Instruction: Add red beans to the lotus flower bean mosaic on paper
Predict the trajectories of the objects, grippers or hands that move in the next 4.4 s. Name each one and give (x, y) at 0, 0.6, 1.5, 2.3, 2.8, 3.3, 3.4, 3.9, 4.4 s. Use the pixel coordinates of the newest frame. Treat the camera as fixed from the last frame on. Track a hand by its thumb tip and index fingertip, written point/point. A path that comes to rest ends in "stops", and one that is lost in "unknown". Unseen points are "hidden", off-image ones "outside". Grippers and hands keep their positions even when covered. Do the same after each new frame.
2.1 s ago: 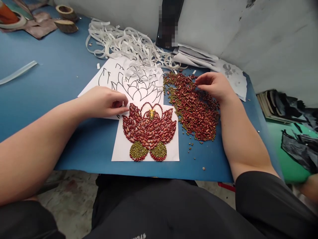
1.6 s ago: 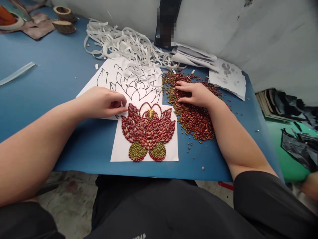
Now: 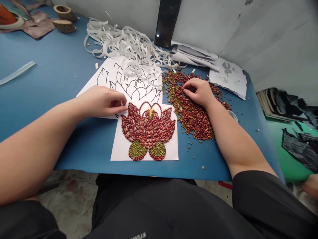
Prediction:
red bean: hidden (189, 85) (178, 103) (175, 108) (172, 112) (154, 110) (151, 111) (142, 114) (142, 115)
right hand: (184, 90)/(181, 91) (186, 85)/(188, 91) (179, 104)/(181, 105) (177, 109)/(176, 111) (174, 114)/(175, 117) (159, 111)/(156, 114) (154, 111)/(152, 114) (144, 111)/(144, 116) (142, 113)/(144, 117)

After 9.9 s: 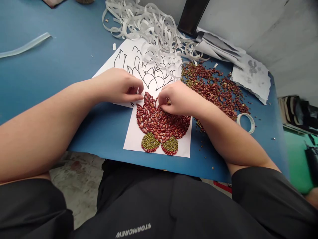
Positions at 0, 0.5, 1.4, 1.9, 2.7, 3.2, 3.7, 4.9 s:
left hand: (141, 98)/(139, 98) (141, 98)/(139, 97) (143, 97)/(142, 97) (154, 114)/(157, 111) (155, 115)/(161, 111) (155, 116)/(160, 111) (152, 102)/(156, 101) (153, 106)/(156, 106)
right hand: (164, 106)/(161, 109) (164, 105)/(160, 108) (168, 96)/(165, 99) (179, 103)/(178, 106) (189, 95)/(189, 97) (205, 99)/(202, 101) (206, 94)/(198, 97) (188, 101)/(183, 103)

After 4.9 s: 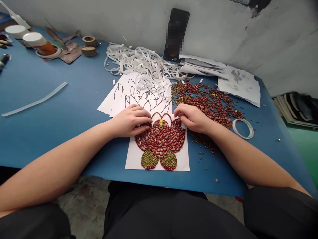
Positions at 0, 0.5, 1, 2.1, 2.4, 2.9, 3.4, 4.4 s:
red bean: hidden hidden hidden hidden (189, 113) (155, 124) (151, 119) hidden
left hand: (150, 126)/(152, 124) (145, 121)/(149, 120) (144, 121)/(148, 119) (144, 121)/(147, 119) (144, 121)/(148, 120) (144, 119)/(146, 119) (143, 119)/(145, 119) (148, 127)/(151, 125)
right hand: (180, 117)/(176, 119) (195, 115)/(191, 116) (197, 117)/(193, 118) (192, 114)/(192, 116) (192, 113)/(192, 115) (159, 125)/(158, 127) (153, 120)/(151, 121) (178, 115)/(173, 119)

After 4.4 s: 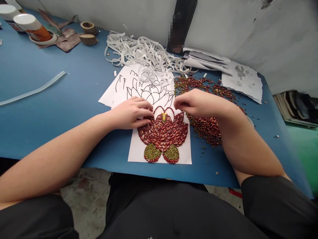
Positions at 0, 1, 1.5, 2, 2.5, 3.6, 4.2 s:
right hand: (181, 109)/(176, 113) (176, 118)/(176, 118) (176, 116)/(175, 117) (178, 112)/(171, 116) (177, 111)/(168, 115) (172, 119)/(172, 121) (171, 118)/(173, 120)

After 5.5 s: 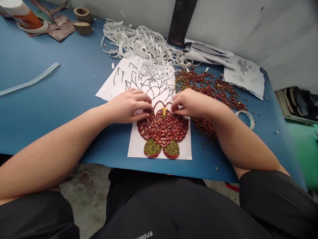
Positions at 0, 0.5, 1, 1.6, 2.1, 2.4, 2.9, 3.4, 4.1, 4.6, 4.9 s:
red bean: hidden hidden hidden hidden hidden (205, 122) (199, 115) (167, 107) (171, 108) stops
right hand: (173, 112)/(174, 116) (199, 115)/(198, 115) (199, 119)/(195, 116) (222, 115)/(218, 113) (206, 125)/(202, 122) (208, 122)/(202, 122) (202, 115)/(200, 116) (169, 109)/(167, 109) (172, 109)/(170, 111) (175, 108)/(170, 112) (174, 110)/(171, 114)

